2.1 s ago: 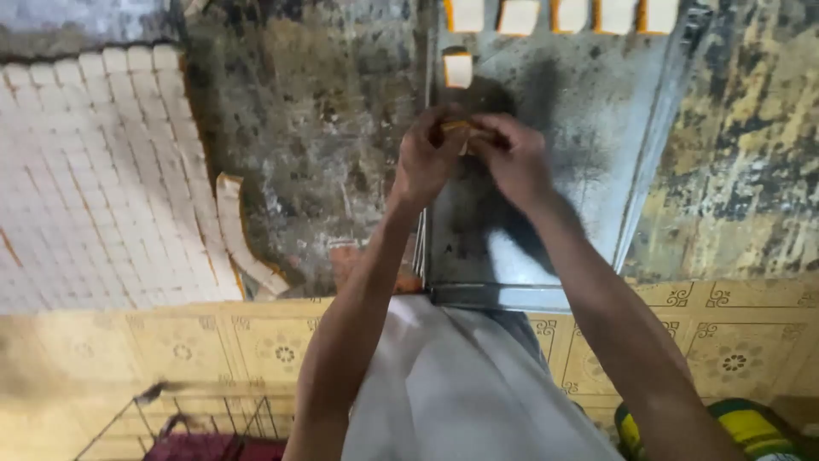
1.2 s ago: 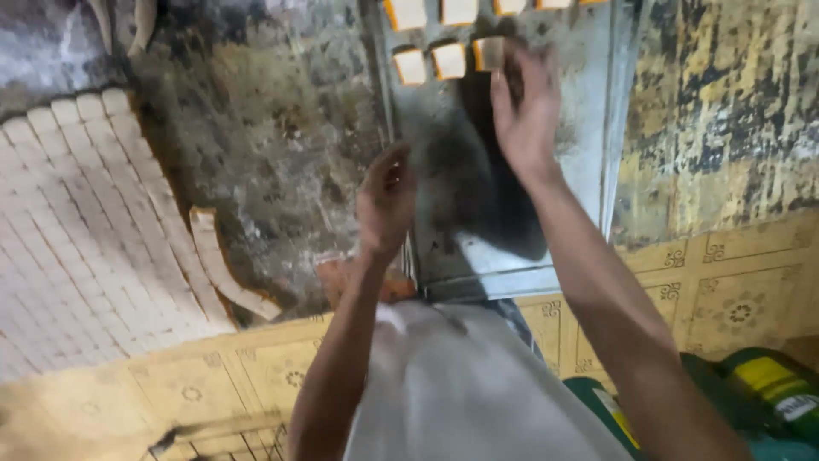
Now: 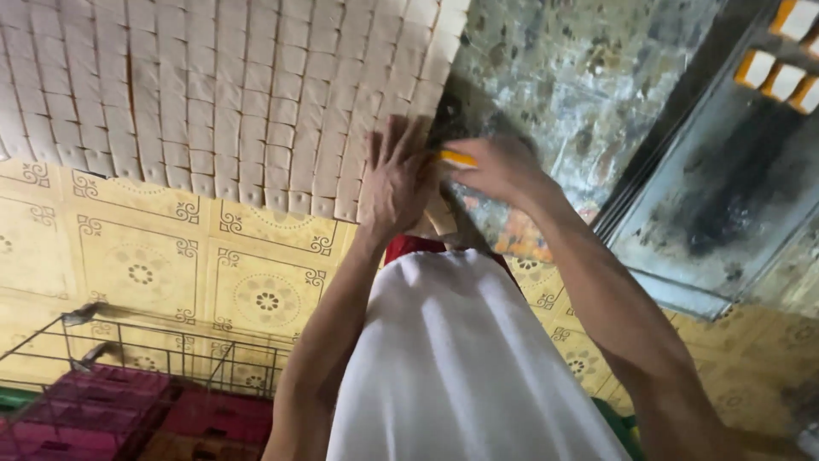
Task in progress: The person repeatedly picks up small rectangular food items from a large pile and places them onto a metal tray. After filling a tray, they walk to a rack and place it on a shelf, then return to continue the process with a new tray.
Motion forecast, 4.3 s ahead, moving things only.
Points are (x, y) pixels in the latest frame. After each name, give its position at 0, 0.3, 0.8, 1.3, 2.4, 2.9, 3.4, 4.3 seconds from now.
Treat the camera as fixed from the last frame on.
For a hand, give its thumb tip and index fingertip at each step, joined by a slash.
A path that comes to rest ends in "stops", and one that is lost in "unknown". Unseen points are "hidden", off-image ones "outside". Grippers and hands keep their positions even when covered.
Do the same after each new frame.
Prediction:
orange-edged dough square: (463, 160) (465, 197) (644, 214) (762, 183) outside stops
orange-edged dough square: hidden hidden (600, 203) (710, 170) outside outside stops
orange-edged dough square: hidden hidden (618, 197) (755, 165) (767, 142) (729, 109) stops
orange-edged dough square: hidden hidden hidden hidden hidden (479, 180) (425, 194) (694, 221)
left hand: (437, 176)/(434, 154) (440, 177)/(431, 152) (655, 196)/(643, 176) outside/(810, 159) (814, 144)/(797, 117) (636, 193)/(642, 172) (433, 233)/(408, 210) (716, 194)/(699, 177)
right hand: (452, 180)/(447, 153) (471, 202)/(464, 194) (678, 228)/(682, 201) (795, 197)/outside outside (697, 206)/(697, 192) (425, 198)/(437, 183) (722, 237)/(737, 226)

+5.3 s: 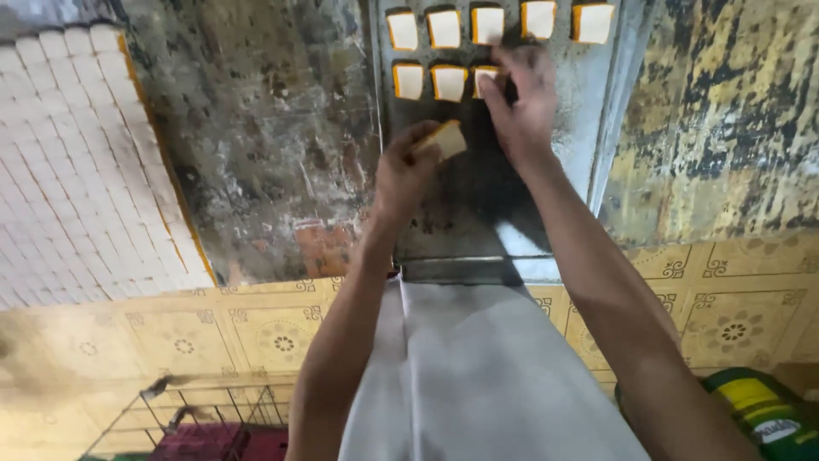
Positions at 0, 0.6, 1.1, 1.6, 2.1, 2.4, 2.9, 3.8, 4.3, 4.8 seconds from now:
metal baking tray: (496, 128) (496, 128) (496, 128) (490, 115) (379, 131) (365, 127) stops
orange-edged dough square: (486, 82) (354, 101) stops
orange-edged dough square: (449, 138) (533, 86) (399, 97) stops
orange-edged dough square: (425, 149) (464, 125) (580, 73) (440, 95) stops
orange-edged dough square: hidden hidden hidden hidden hidden hidden (111, 45) (208, 163) (281, 195) (268, 147)
orange-edged dough square: hidden hidden hidden hidden hidden hidden hidden (194, 163) (241, 186) (244, 185)
left hand: (438, 149)/(434, 130) (475, 122)/(469, 108) (569, 76)/(568, 72) (403, 170)/(382, 137) (276, 193)/(254, 158) (194, 179)/(150, 161) (15, 87)/outside (79, 126)/(33, 79) (228, 199)/(224, 177) (209, 198)/(218, 184)
right hand: (481, 79)/(495, 55) (533, 88)/(541, 71) (607, 66)/(617, 56) (629, 142)/(636, 122) (473, 167)/(485, 145) (356, 158)/(353, 136) (28, 74)/(58, 28) (127, 165)/(139, 145) (224, 210)/(226, 189) (227, 156)/(232, 135)

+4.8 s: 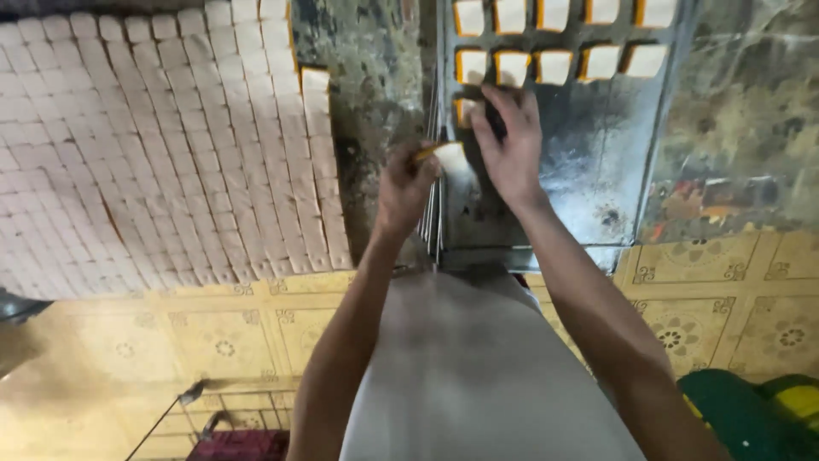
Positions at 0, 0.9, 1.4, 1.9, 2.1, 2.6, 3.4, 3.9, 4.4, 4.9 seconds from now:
orange-edged dough square: (450, 159) (516, 113) (508, 110) stops
orange-edged dough square: (426, 155) (551, 121) (548, 110) stops
orange-edged dough square: (315, 81) (315, 81) (315, 81) (320, 158) (350, 136) (384, 168) (563, 169) (589, 113) stops
orange-edged dough square: hidden hidden hidden hidden (333, 136) (416, 147) (547, 165) (574, 164) (633, 112) (634, 114)
orange-edged dough square: hidden hidden hidden hidden (297, 139) (389, 149) (533, 164) (555, 170) (516, 160) (470, 151)
left hand: (434, 158)/(432, 146) (536, 141)/(528, 101) (310, 144)/(319, 117) (257, 107)/(245, 81) (281, 151)/(275, 130) (300, 147)/(292, 137) (570, 160)/(554, 147) (570, 163)/(570, 149) (529, 158)/(517, 144) (405, 204)/(394, 186)
right hand: (477, 110)/(485, 88) (571, 121)/(581, 105) (374, 139)/(378, 127) (271, 162)/(263, 146) (295, 148)/(293, 105) (346, 173)/(339, 159) (578, 179)/(583, 172) (625, 141)/(629, 124) (646, 106)/(661, 91) (431, 198)/(425, 180)

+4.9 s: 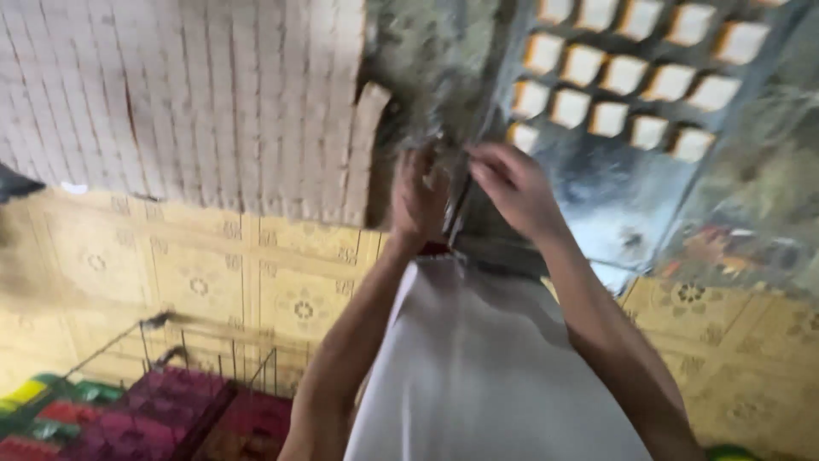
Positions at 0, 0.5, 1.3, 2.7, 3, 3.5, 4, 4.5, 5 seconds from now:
orange-edged dough square: (374, 97) (363, 154) (447, 196) (549, 146) stops
orange-edged dough square: hidden hidden (435, 199) (581, 193) (585, 158) stops
orange-edged dough square: hidden hidden hidden (516, 179) (577, 184) (621, 170) stops
orange-edged dough square: hidden hidden hidden (373, 159) (373, 159) (373, 159) (343, 163) (424, 227) (543, 230)
orange-edged dough square: hidden hidden hidden hidden hidden hidden hidden (405, 225) (542, 214)
orange-edged dough square: hidden hidden hidden hidden hidden hidden hidden (385, 223) (523, 209)
orange-edged dough square: hidden hidden hidden hidden hidden hidden hidden (367, 223) (506, 208)
left hand: (442, 169)/(437, 148) (341, 167)/(323, 121) (360, 181)/(360, 130) (538, 173)/(526, 163) (599, 199)/(596, 170) (577, 211)/(585, 197) (336, 219)/(308, 181) (378, 236)/(370, 216) (556, 218)/(540, 201)
right hand: (475, 166)/(473, 148) (334, 167)/(332, 143) (411, 199)/(419, 179) (588, 193)/(606, 180) (605, 188)/(612, 173) (625, 212)/(625, 206) (333, 173)/(345, 153) (409, 236)/(417, 216) (548, 257)/(544, 245)

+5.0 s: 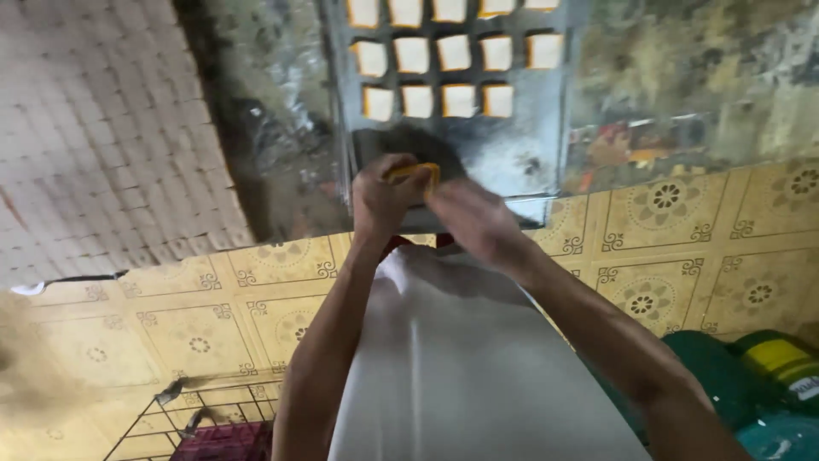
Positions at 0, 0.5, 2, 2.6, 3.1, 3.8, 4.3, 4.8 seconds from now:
orange-edged dough square: (433, 187) (539, 97) stops
orange-edged dough square: (427, 172) (457, 179) (377, 147) stops
orange-edged dough square: (409, 173) (435, 185) (421, 145) stops
orange-edged dough square: (394, 177) (414, 188) (438, 176) (461, 144) stops
orange-edged dough square: hidden hidden hidden hidden outside (167, 49) (379, 179) (492, 165)
orange-edged dough square: hidden hidden hidden hidden hidden hidden (353, 176) (426, 169)
orange-edged dough square: hidden hidden hidden hidden hidden hidden (308, 164) (408, 170)
left hand: (432, 172)/(417, 159) (442, 185)/(432, 170) (437, 182)/(416, 163) (334, 172)/(330, 142) outside (83, 5)/(92, 24) (312, 165)/(319, 149) (433, 170)/(415, 146)
right hand: (433, 213)/(422, 202) (529, 125)/(536, 106) (431, 182)/(433, 169) (363, 164)/(361, 157) outside (114, 30)/(95, 33) (359, 175)/(361, 156) (490, 174)/(500, 154)

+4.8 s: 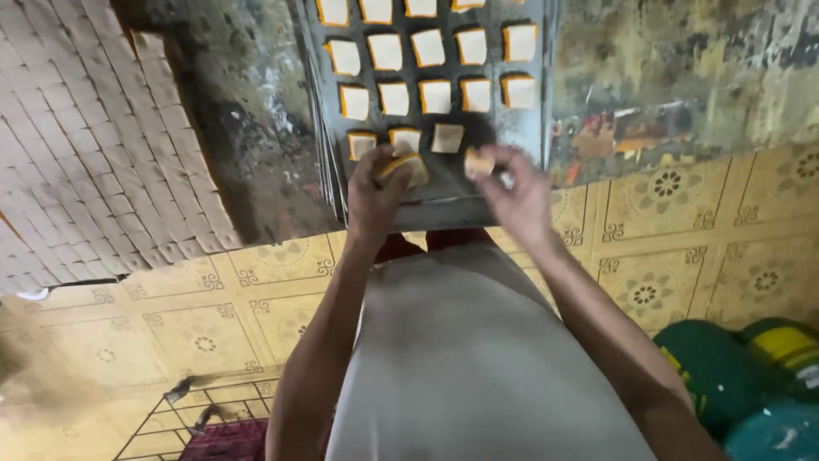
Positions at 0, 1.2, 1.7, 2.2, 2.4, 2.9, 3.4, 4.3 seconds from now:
orange-edged dough square: (479, 163) (479, 141) stops
orange-edged dough square: (412, 169) (528, 140) stops
orange-edged dough square: (389, 173) (342, 199) stops
orange-edged dough strip: (156, 67) (156, 67) (164, 70) (211, 112) (172, 112) (182, 121) (158, 136) (333, 233)
left hand: (416, 171)/(397, 147) (310, 205)/(288, 187) (116, 109)/(103, 87) (114, 119)/(106, 103) (131, 133)/(124, 113) (131, 128)/(125, 123) (135, 138)/(145, 139) (326, 239)/(321, 214)
right hand: (473, 173)/(482, 153) (366, 182)/(361, 169) (121, 78)/(151, 74) (192, 116)/(190, 81) (141, 126)/(151, 100) (160, 132)/(150, 110) (121, 143)/(149, 145) (329, 241)/(325, 222)

